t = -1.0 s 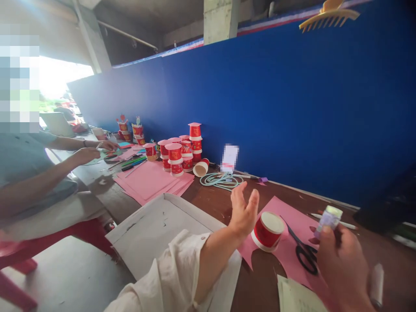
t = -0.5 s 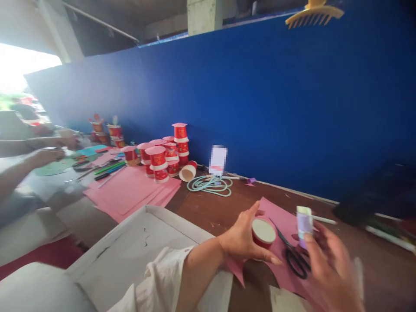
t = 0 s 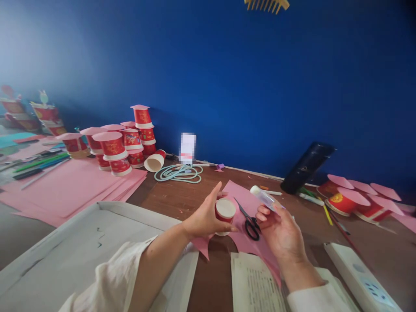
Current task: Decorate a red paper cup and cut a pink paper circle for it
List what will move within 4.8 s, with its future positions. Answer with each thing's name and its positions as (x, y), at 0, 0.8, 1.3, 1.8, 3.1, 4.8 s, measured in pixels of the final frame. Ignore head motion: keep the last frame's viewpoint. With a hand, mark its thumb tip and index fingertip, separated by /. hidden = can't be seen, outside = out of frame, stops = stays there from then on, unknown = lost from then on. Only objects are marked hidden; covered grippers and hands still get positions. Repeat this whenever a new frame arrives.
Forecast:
red paper cup: (225, 215) (230, 217) (224, 224) (224, 224) (224, 224) (226, 219)
purple glue stick: (265, 198) (263, 202) (249, 199) (237, 198) (238, 200) (281, 201)
left hand: (238, 233)/(219, 182) (243, 239)/(233, 201) (239, 216)/(227, 188) (232, 205)/(225, 195) (231, 203)/(226, 197) (243, 231)/(229, 187)
right hand: (274, 202)/(269, 197) (272, 198)/(263, 199) (248, 202)/(248, 196) (252, 206)/(257, 184) (250, 211)/(255, 190) (271, 201)/(272, 200)

